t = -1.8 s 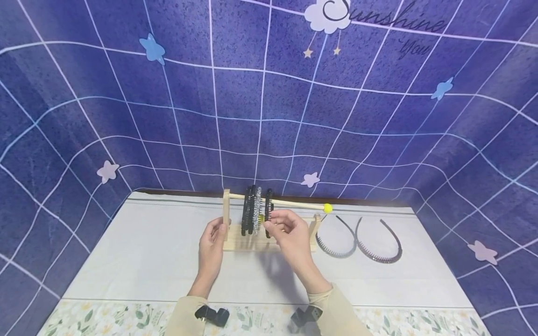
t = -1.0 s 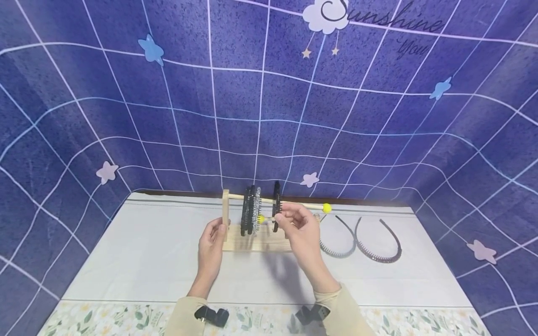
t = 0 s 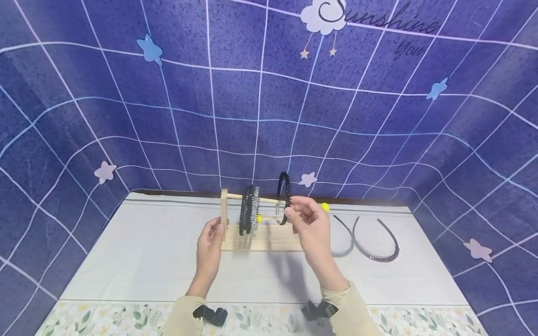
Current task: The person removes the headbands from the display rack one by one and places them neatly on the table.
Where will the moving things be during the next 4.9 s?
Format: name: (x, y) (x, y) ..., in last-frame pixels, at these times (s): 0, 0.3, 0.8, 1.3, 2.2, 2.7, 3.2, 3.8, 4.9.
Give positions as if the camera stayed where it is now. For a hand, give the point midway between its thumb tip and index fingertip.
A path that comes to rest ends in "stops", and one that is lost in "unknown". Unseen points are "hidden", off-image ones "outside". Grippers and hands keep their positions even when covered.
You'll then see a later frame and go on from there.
black toothed headband: (284, 198) (286, 198) (297, 197) (308, 194) (328, 193) (335, 195) (343, 197) (354, 202) (371, 216)
right hand: (282, 206) (284, 207) (295, 206) (307, 203) (328, 202) (334, 203) (340, 208) (349, 216) (369, 231)

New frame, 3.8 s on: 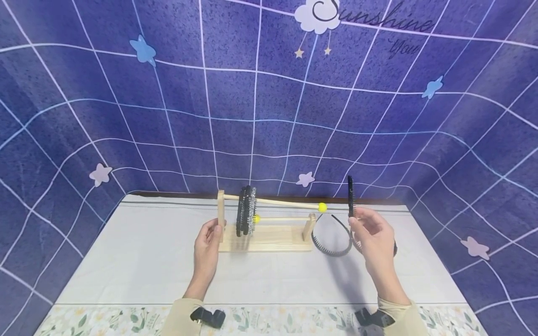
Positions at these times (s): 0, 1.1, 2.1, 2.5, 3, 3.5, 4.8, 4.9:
black toothed headband: (351, 202) (369, 215) (393, 225) (399, 230) (407, 234) (410, 237) (417, 247) (418, 246)
right hand: (346, 216) (366, 231) (394, 243) (402, 248) (414, 253) (416, 255) (431, 262) (432, 263)

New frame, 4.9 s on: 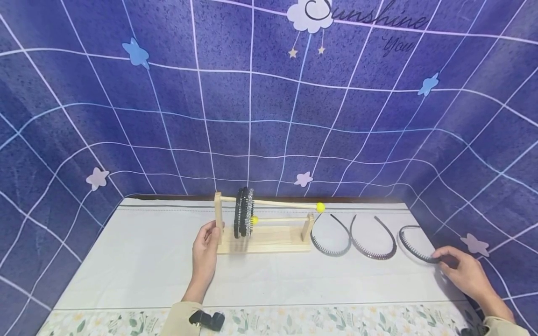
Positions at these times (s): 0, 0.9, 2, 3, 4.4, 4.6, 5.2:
right hand: (432, 261) (422, 255) (421, 249) (413, 238) (331, 238) (321, 238) (287, 236)

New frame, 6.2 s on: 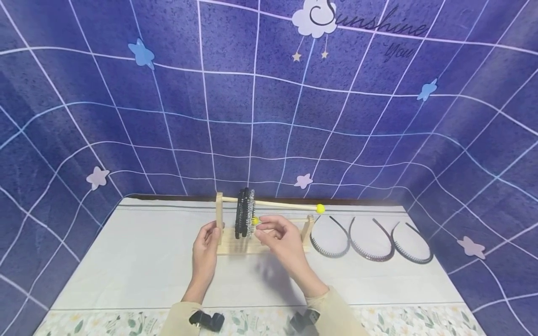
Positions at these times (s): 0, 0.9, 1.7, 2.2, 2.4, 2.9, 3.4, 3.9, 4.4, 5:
silver rhinestone headband: (251, 211) (251, 211) (256, 211) (262, 209) (265, 206) (272, 203) (282, 199) (294, 197) (308, 195) (323, 195)
right hand: (252, 226) (243, 226) (249, 226) (258, 221) (261, 219) (269, 215) (280, 212) (292, 210) (307, 208) (321, 208)

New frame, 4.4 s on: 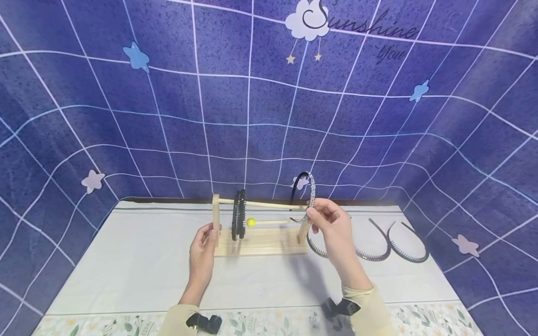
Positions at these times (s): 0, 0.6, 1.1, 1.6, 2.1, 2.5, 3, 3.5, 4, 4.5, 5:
silver rhinestone headband: (304, 196) (318, 196) (333, 198) (343, 205) (341, 212) (341, 223) (334, 235) (335, 249) (334, 265) (333, 281) (336, 287)
right hand: (303, 209) (317, 208) (330, 210) (339, 219) (341, 229) (344, 242) (343, 253) (347, 268) (349, 283) (349, 297) (350, 303)

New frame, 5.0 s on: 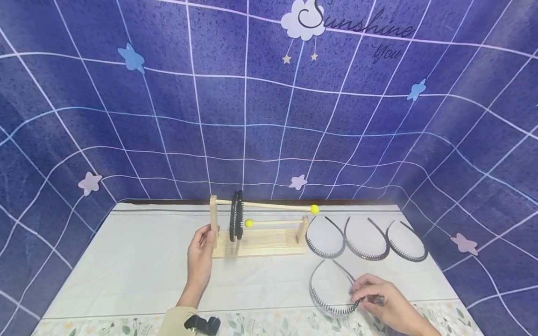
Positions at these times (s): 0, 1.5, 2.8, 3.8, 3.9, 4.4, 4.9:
right hand: (349, 303) (349, 286) (297, 259) (266, 239) (262, 239) (248, 231) (237, 222)

